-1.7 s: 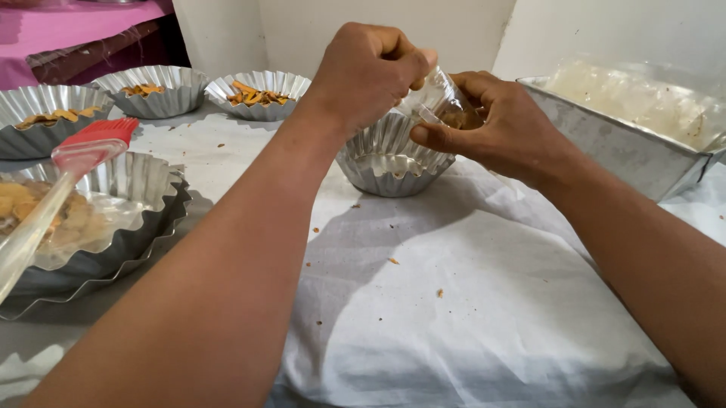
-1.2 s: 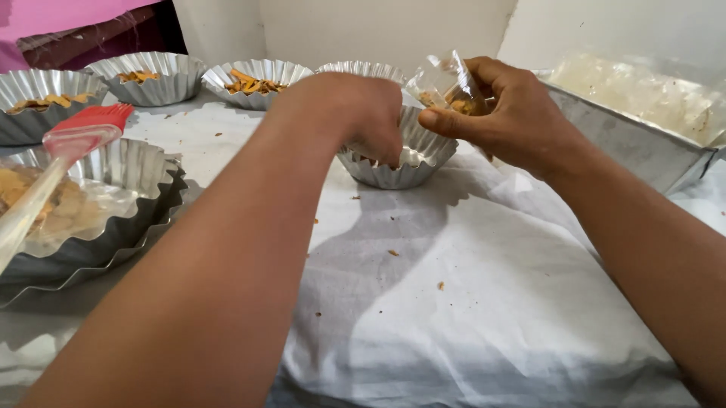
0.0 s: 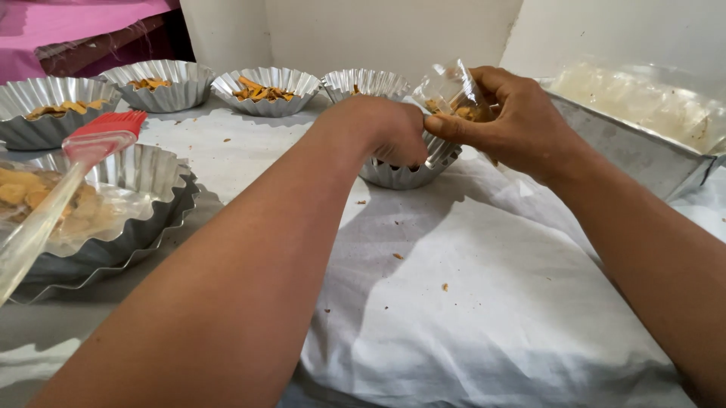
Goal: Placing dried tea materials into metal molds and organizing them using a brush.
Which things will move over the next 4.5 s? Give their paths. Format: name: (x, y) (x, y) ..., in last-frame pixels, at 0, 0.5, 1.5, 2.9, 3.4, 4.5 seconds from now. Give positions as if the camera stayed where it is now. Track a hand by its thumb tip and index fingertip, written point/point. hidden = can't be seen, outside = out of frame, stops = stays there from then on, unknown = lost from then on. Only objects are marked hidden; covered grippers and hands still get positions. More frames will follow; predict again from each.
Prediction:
clear plastic bag of dried slices: (456, 99) (454, 98) (445, 100) (457, 107) (476, 114) (470, 112)
left hand: (398, 157)/(390, 163) (387, 116)/(374, 111) (437, 68)/(426, 88) (425, 71)/(434, 76) (462, 65)/(442, 57) (445, 57)/(436, 76)
right hand: (433, 129)/(448, 102) (428, 128)/(456, 116) (403, 135)/(440, 66) (482, 30)/(456, 77) (482, 40)/(477, 57) (470, 40)/(480, 58)

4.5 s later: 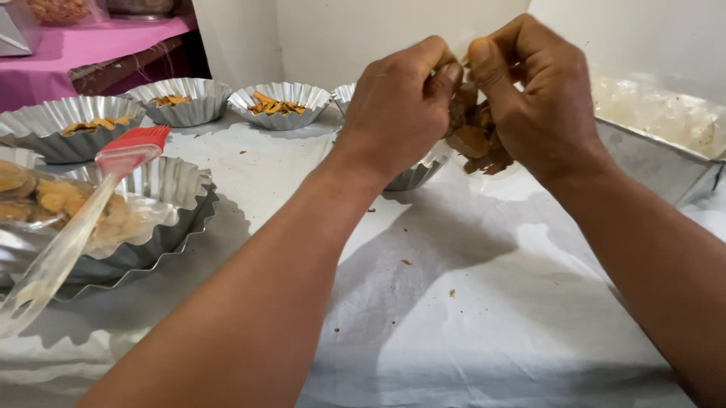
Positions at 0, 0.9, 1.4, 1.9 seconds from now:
right hand: (473, 54)/(483, 71) (481, 53)/(489, 54) (495, 34)/outside (446, 86)/(454, 44)

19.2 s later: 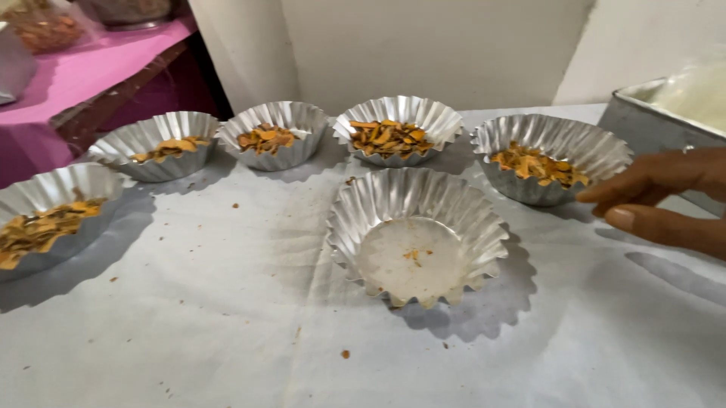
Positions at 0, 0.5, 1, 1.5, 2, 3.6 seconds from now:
red silicone brush with clear handle: hidden hidden (290, 159) (370, 168) (356, 88) (276, 102)
fluted metal mold with dried chunks: (550, 159) (550, 159) (550, 159) (568, 151) (608, 201) (619, 194)
fluted metal mold with dried chips: (272, 135) (272, 135) (272, 135) (272, 135) (311, 142) (406, 130)
fluted metal mold with dried flakes: (159, 146) (159, 146) (159, 146) (159, 146) (159, 146) (251, 150)
right hand: (620, 218)/(593, 203) (628, 221)/(601, 205) (620, 180)/(624, 135) (639, 187)/(626, 170) (686, 260)/(677, 265) (670, 272)/(662, 264)

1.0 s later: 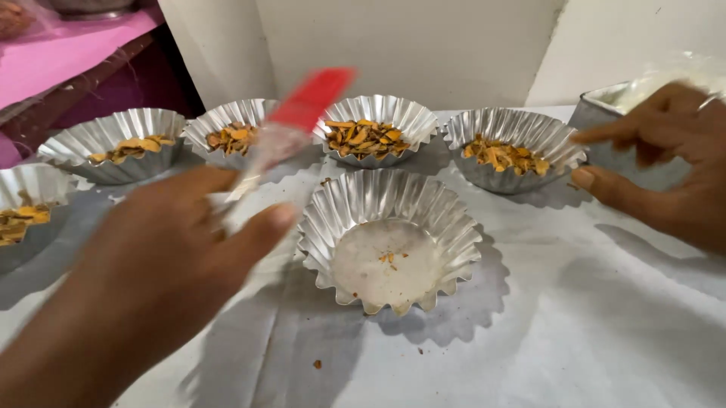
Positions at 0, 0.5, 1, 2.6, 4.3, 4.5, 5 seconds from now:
red silicone brush with clear handle: (263, 159) (346, 168) (334, 89) (255, 102) (246, 111) (337, 187) (363, 173)
empty fluted metal mold: (389, 239) (389, 239) (389, 239) (389, 239) (389, 239) (402, 248) (424, 244)
fluted metal mold with dried chunks: (513, 150) (537, 152) (574, 200) (583, 193) (588, 201) (580, 211) (614, 236)
fluted metal mold with dried chips: (233, 133) (233, 133) (289, 142) (385, 131) stops
fluted metal mold with dried flakes: (116, 145) (116, 145) (116, 145) (226, 149) (276, 145) stops
left hand: (278, 217)/(244, 246) (340, 204)/(331, 222) (318, 114)/(307, 117) (237, 133)/(225, 137) (242, 162)/(233, 165) (318, 228)/(325, 234) (354, 220)/(357, 225)
right hand: (588, 180)/(591, 137) (606, 187)/(594, 171) (649, 257)/(641, 262) (634, 268)/(626, 261) (643, 275)/(635, 269) (654, 269)/(640, 269) (678, 278)/(658, 267)

